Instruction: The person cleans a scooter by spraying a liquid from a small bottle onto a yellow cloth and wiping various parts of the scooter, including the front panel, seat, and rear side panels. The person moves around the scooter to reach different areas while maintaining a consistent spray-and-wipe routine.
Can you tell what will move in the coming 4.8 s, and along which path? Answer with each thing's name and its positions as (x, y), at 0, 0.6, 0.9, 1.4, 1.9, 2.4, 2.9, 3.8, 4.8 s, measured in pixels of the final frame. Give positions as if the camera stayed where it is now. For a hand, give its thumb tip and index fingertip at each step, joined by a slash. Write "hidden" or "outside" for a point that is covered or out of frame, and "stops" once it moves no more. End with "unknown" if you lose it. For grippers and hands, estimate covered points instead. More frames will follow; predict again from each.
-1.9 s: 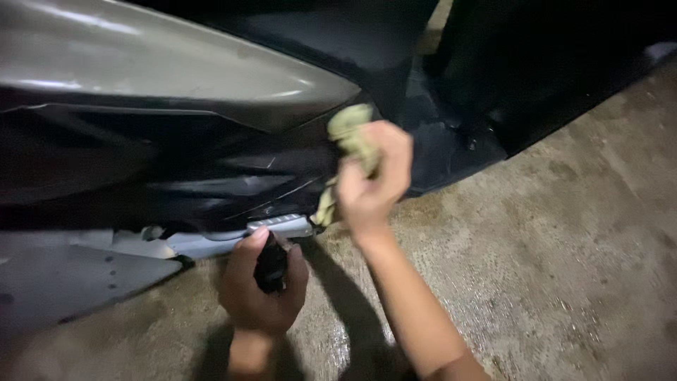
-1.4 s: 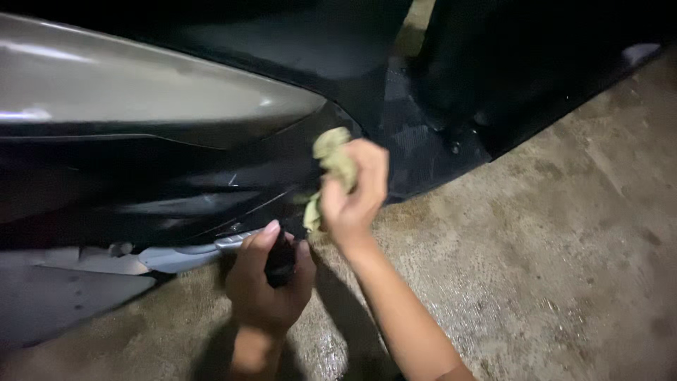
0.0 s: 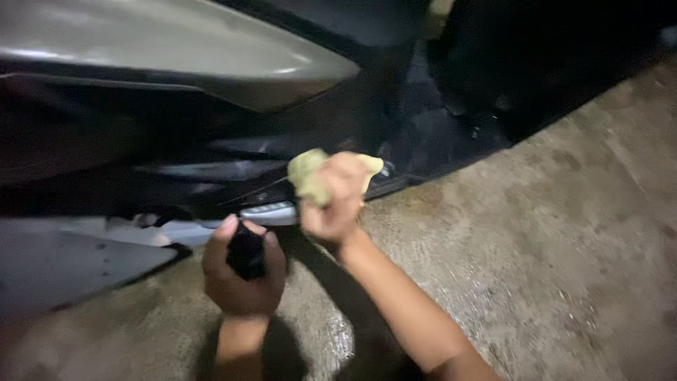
yellow cloth: (315, 175) (339, 168) (312, 197) (387, 137) (388, 126) (387, 132) (370, 153) (185, 211) (225, 199)
small black spray bottle: (246, 252) (235, 255) (253, 247) (262, 245) (339, 231) (360, 201) (286, 226) (198, 259) (144, 265)
left hand: (268, 234)/(228, 220) (254, 237)/(207, 226) (264, 224)/(229, 216) (287, 234)/(255, 212) (357, 228)/(337, 204) (374, 205)/(359, 173) (312, 216)/(275, 196) (219, 240)/(182, 223) (171, 247)/(117, 230)
right hand: (310, 188)/(320, 176) (323, 173)/(344, 158) (301, 219)/(303, 191) (375, 150)/(408, 132) (394, 128)/(399, 108) (390, 135)/(395, 120) (354, 171)/(361, 145) (199, 241)/(185, 202) (248, 230)/(203, 182)

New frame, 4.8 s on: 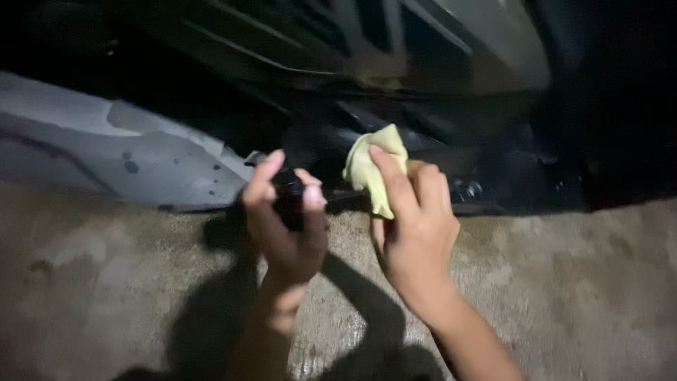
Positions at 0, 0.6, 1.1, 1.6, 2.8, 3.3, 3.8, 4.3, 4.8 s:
yellow cloth: (374, 164) (423, 160) (382, 144) (508, 182) (411, 216) (347, 187) (381, 217) (387, 211) (434, 203)
small black spray bottle: (288, 197) (335, 196) (326, 195) (343, 210) (348, 230) (307, 219) (347, 232) (363, 233) (381, 241)
left hand: (312, 189)/(281, 158) (356, 194)/(340, 160) (347, 191)/(325, 157) (362, 207)/(350, 178) (367, 225)/(354, 197) (322, 218)/(294, 195) (363, 232)/(347, 205) (379, 232)/(365, 207) (395, 238)/(390, 212)
right hand: (373, 199)/(372, 142) (416, 189)/(418, 144) (388, 184)/(390, 135) (484, 197)/(500, 170) (389, 226)/(420, 210) (326, 213)/(354, 184) (367, 223)/(386, 205) (373, 228)/(391, 205) (427, 206)/(427, 200)

